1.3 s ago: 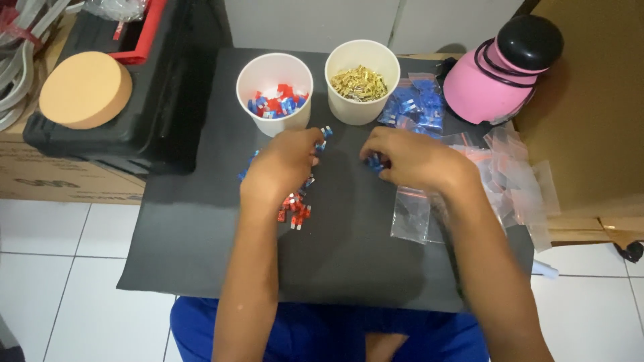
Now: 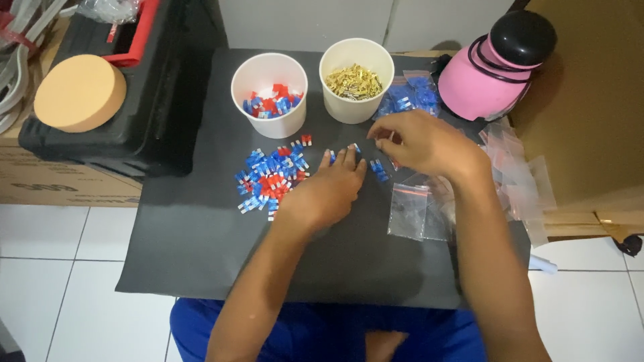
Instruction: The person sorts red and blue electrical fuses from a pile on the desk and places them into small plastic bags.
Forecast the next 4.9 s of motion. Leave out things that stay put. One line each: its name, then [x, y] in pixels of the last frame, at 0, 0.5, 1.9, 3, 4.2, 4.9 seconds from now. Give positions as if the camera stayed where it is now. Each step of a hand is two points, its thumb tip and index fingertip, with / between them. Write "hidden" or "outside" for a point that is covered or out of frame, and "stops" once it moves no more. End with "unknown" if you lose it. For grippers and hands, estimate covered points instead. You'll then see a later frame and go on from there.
blue blade fuse: [354, 150] [373, 156] hidden hidden hidden hidden
blue blade fuse: [331, 157] [330, 153] [328, 154] [333, 159] hidden [359, 163]
blue blade fuse: [297, 147] [297, 147] [297, 147] [297, 147] [327, 163] [363, 174]
left hand: [347, 195]/[362, 161] [358, 183]/[374, 165] [302, 159]/[320, 141] [296, 161]/[296, 153] [311, 155]/[321, 157] [339, 156]/[347, 161]
right hand: [382, 145]/[371, 139] [383, 143]/[374, 138] [345, 168]/[339, 169] [338, 164]/[334, 154] [346, 166]/[340, 159] [373, 160]/[369, 153]

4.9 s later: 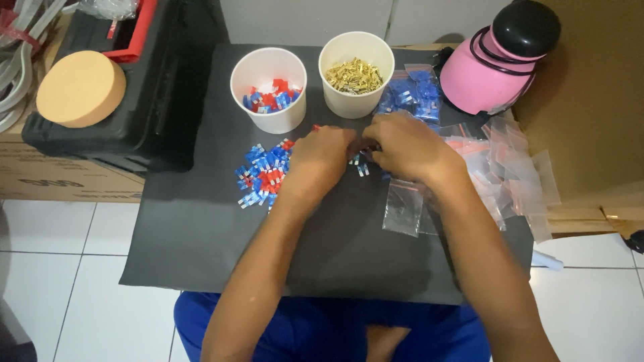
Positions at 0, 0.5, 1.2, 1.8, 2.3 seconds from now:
left hand: [339, 150]/[348, 155] [344, 154]/[356, 144] [303, 160]/[310, 158] [294, 168]/[303, 159] [300, 165]/[301, 159]
right hand: [374, 155]/[369, 148] [377, 143]/[369, 144] [355, 141]/[351, 143] [347, 148]/[320, 142] [340, 164]/[319, 159]

